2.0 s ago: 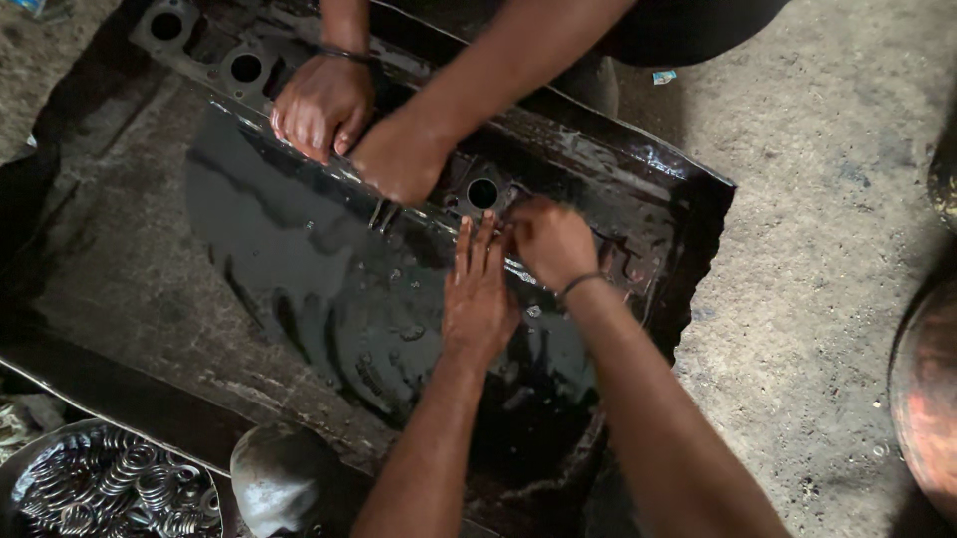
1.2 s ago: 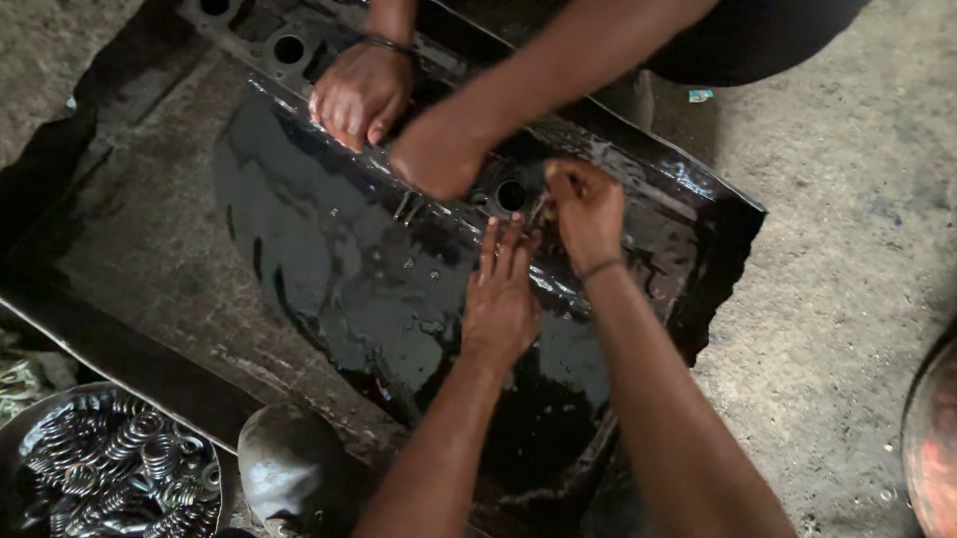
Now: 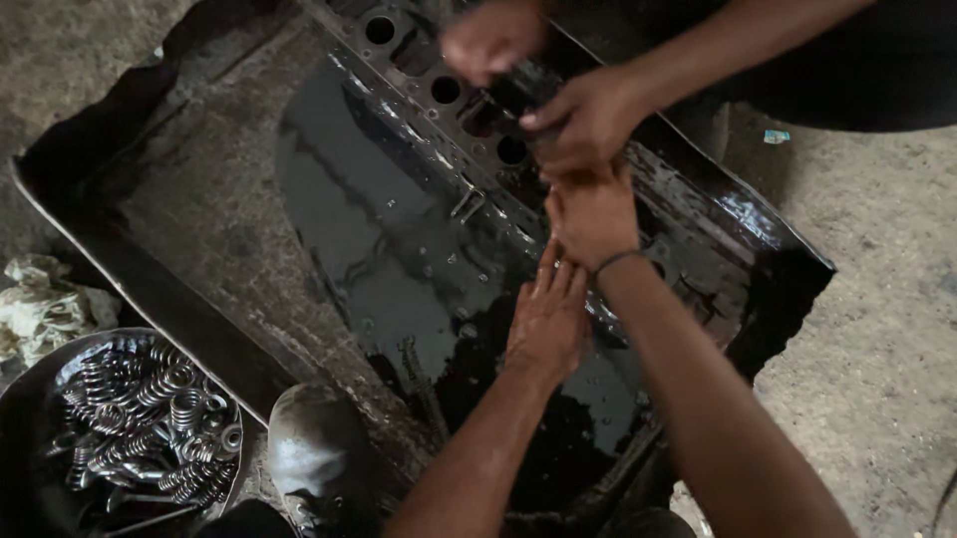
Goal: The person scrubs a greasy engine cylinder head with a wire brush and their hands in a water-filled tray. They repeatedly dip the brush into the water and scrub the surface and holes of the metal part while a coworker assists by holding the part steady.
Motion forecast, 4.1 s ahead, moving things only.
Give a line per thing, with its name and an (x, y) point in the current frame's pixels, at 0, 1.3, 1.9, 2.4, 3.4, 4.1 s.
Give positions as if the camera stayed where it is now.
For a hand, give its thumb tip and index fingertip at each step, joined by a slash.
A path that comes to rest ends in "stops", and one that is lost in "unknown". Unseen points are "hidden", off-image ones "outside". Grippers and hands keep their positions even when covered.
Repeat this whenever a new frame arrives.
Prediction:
small dark scrub pad: hidden (532, 192) (585, 304) (613, 362) (541, 365) (571, 347)
left hand: (577, 321)/(581, 268) (591, 325)/(590, 283) (542, 366)/(542, 356) (485, 353)/(481, 342) (503, 359)/(502, 365) (541, 330)/(544, 331)
right hand: (551, 196)/(547, 178) (518, 204)/(522, 186) (615, 287)/(628, 275) (606, 359)/(610, 338) (546, 355)/(547, 354) (584, 329)/(634, 322)

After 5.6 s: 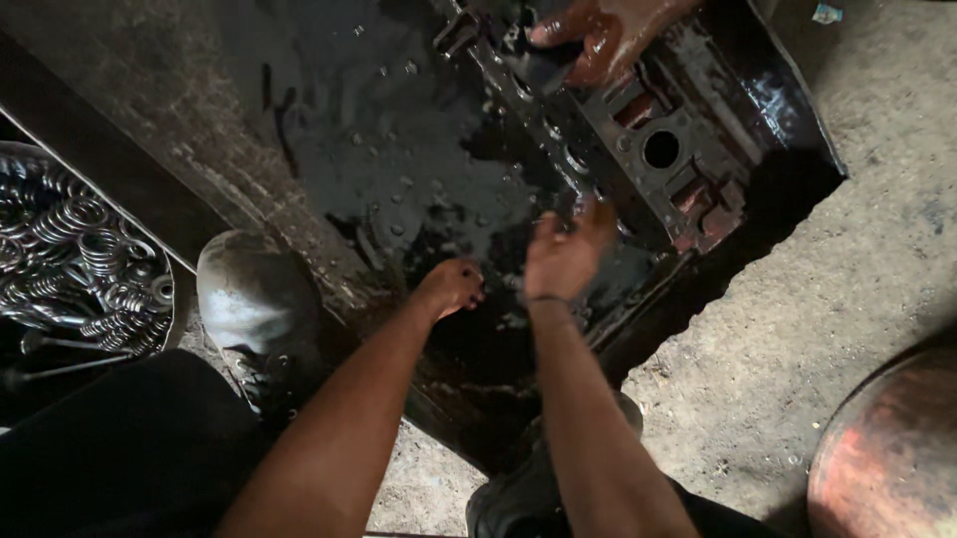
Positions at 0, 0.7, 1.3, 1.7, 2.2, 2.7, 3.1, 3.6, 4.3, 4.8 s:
small dark scrub pad: (565, 221) (571, 214) (576, 208) (567, 216) (572, 219) (578, 221) (538, 244) (494, 267) (670, 212) (711, 206)
left hand: (480, 281)/(480, 282) (478, 280)/(477, 279) (474, 278)/(478, 278) (472, 278)/(475, 284) (474, 277)/(476, 278) (472, 271)/(474, 275) (472, 273)/(475, 277) (470, 240)/(475, 240) (635, 216)/(679, 172) (636, 219)/(686, 166)
right hand: (549, 217)/(582, 194) (559, 243)/(576, 244) (547, 198)/(609, 187) (542, 214)/(613, 195) (556, 204)/(605, 198) (560, 233)/(609, 204) (532, 245)/(575, 234) (502, 273)/(509, 254) (683, 215)/(693, 192) (704, 211)/(722, 192)

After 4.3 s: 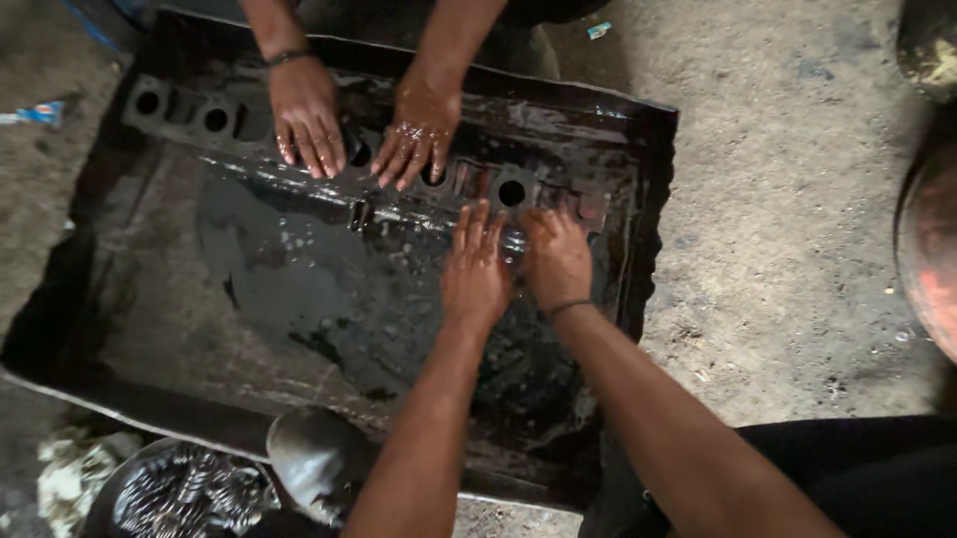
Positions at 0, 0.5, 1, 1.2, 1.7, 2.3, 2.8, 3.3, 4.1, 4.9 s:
long bristle wire brush: hidden hidden hidden hidden hidden hidden (392, 377) (415, 345) hidden (532, 148)
small dark scrub pad: (516, 238) (539, 215) (533, 221) (530, 224) (524, 229) hidden hidden hidden hidden hidden
left hand: (497, 256)/(500, 212) (506, 255)/(506, 204) (499, 246)/(508, 198) (495, 231)/(508, 198) (491, 224)/(497, 210) (496, 212)/(491, 202) (511, 223)/(510, 220) (500, 228)/(505, 228) (470, 212)/(473, 202) (508, 181)/(485, 178)
right hand: (527, 234)/(519, 216) (537, 222)/(539, 203) (527, 231)/(536, 192) (525, 236)/(534, 199) (513, 240)/(514, 220) (492, 315)/(492, 314) (467, 350)/(470, 345) (482, 335)/(488, 331) (639, 195)/(659, 200) (531, 188)/(537, 194)

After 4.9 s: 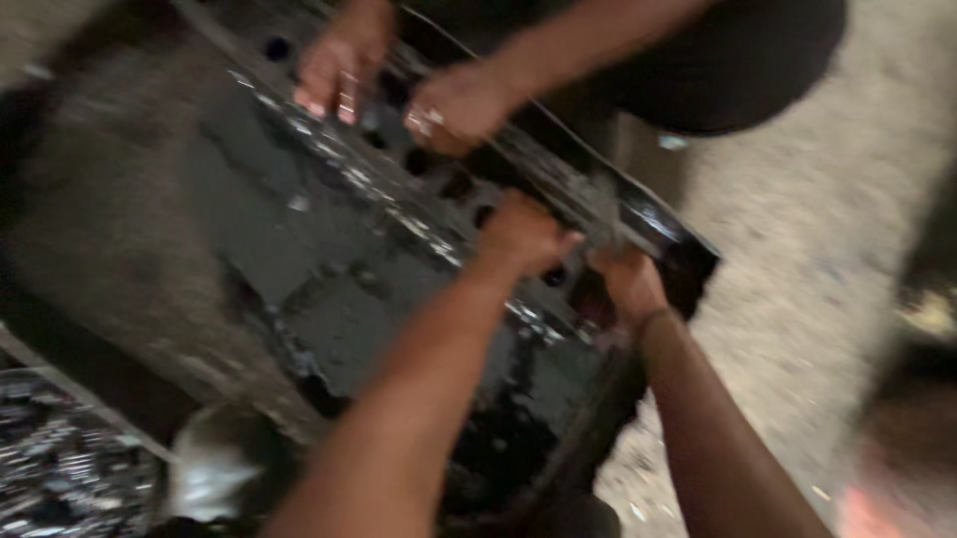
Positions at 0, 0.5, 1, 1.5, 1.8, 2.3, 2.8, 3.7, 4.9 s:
long bristle wire brush: (603, 209) (596, 225) (592, 223) (619, 210) (655, 237) (728, 216) (606, 250) (554, 248) (557, 260)
left hand: (584, 235)/(555, 222) (576, 237)/(547, 237) (576, 240)/(546, 241) (568, 279)/(552, 225) (549, 312)/(543, 255) (508, 336)/(528, 268) (518, 324)/(533, 265) (523, 335)/(540, 268) (522, 340)/(541, 264)
right hand: (594, 249)/(594, 256) (588, 257)/(599, 277) (588, 259)/(600, 280) (618, 257)/(633, 261) (618, 272)/(643, 275) (671, 254)/(678, 238) (567, 261)/(584, 241) (569, 228)/(569, 220) (566, 255)/(567, 245)

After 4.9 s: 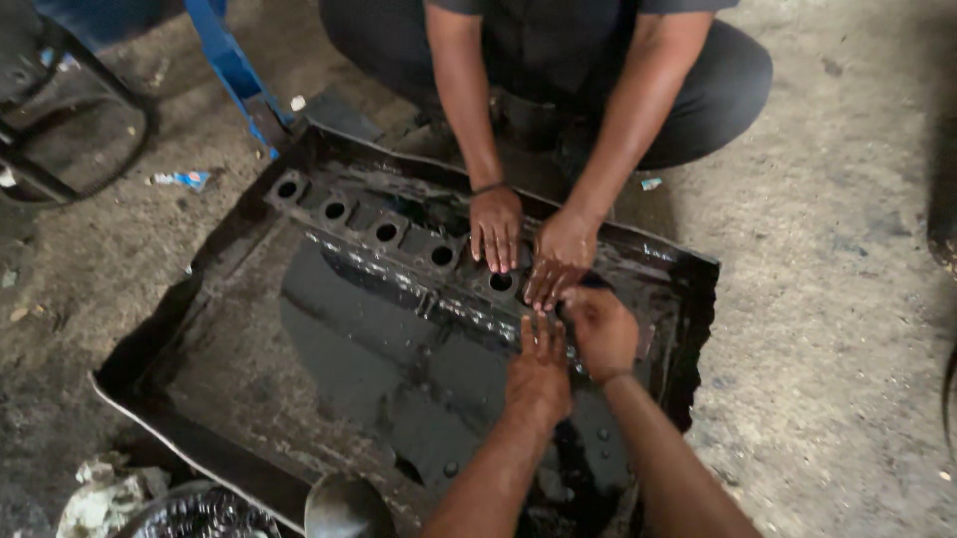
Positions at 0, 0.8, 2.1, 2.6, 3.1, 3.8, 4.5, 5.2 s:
long bristle wire brush: (565, 309) (581, 301) (580, 308) (564, 295) (577, 294) (586, 278) stops
left hand: (555, 387)/(555, 317) (569, 369)/(563, 328) (579, 383)/(568, 320) (571, 362)/(570, 311) (574, 372)/(569, 309) (567, 366)/(567, 313) (562, 350)/(567, 305) (557, 363)/(564, 306)
right hand: (571, 304)/(570, 295) (594, 280)/(595, 273) (583, 294)/(579, 284) (568, 292)/(566, 281) (582, 278)/(583, 269) (598, 245)/(600, 235) (600, 260)/(600, 260) (549, 449)/(556, 440)

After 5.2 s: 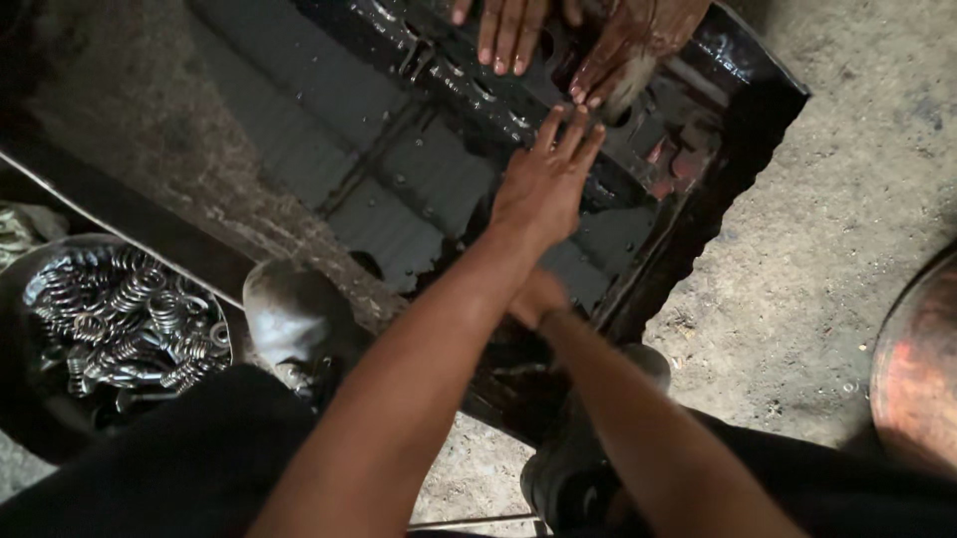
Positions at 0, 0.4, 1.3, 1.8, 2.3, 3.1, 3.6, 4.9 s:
left hand: (557, 198)/(595, 123) (564, 194)/(603, 123) (571, 183)/(594, 123) (563, 201)/(591, 123) (566, 195)/(597, 126) (559, 206)/(593, 130) (564, 200)/(599, 128) (557, 205)/(595, 126)
right hand: (503, 283)/(511, 274) (510, 274)/(515, 265) (639, 155)/(640, 149) (651, 14)/(654, 26) (603, 210)/(598, 205) (503, 275)/(519, 255) (542, 286)/(527, 253) (631, 16)/(655, 7)

